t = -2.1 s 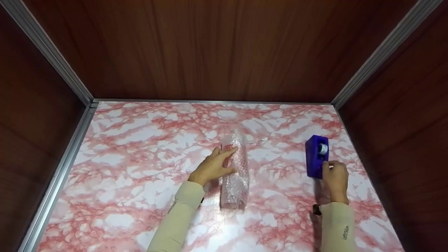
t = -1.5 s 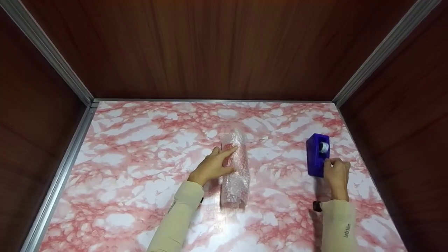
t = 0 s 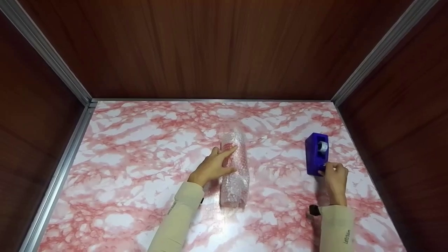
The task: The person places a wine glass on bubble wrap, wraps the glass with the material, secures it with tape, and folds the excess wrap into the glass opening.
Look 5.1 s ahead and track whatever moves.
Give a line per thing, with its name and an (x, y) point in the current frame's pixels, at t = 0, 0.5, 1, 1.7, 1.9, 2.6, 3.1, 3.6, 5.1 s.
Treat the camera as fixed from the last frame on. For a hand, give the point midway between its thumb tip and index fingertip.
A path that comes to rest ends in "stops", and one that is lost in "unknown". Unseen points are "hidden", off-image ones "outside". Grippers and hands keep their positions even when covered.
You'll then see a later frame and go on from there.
piece of clear tape: hidden hidden hidden (323, 170) (323, 170) (317, 173) (309, 168) (282, 159) (235, 151)
right hand: (331, 161) (329, 166) (327, 171) (323, 170) (323, 170) (317, 174) (313, 170) (288, 158) (239, 153)

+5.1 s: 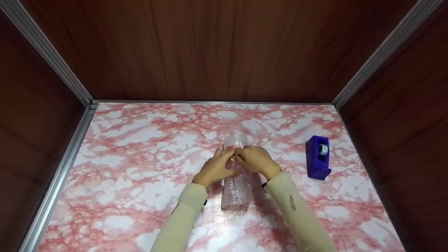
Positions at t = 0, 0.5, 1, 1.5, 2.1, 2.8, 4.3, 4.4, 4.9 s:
bubble-wrapped red wine glass: (237, 172) (236, 172) (236, 172) (237, 172) (236, 171) (239, 161) stops
left hand: (242, 158) (242, 158) (243, 158) (239, 150) (232, 154) (235, 143) (238, 151) (238, 151) (241, 153)
right hand: (240, 155) (243, 156) (246, 157) (243, 155) (247, 159) (251, 146) (257, 152) (259, 152) (254, 155)

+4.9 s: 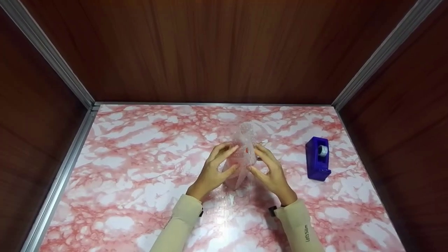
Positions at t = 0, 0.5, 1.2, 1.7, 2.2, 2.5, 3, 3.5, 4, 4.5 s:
right hand: (253, 156) (251, 158) (250, 161) (249, 160) (249, 159) (247, 160) (247, 161) (246, 161) (247, 158) (247, 155)

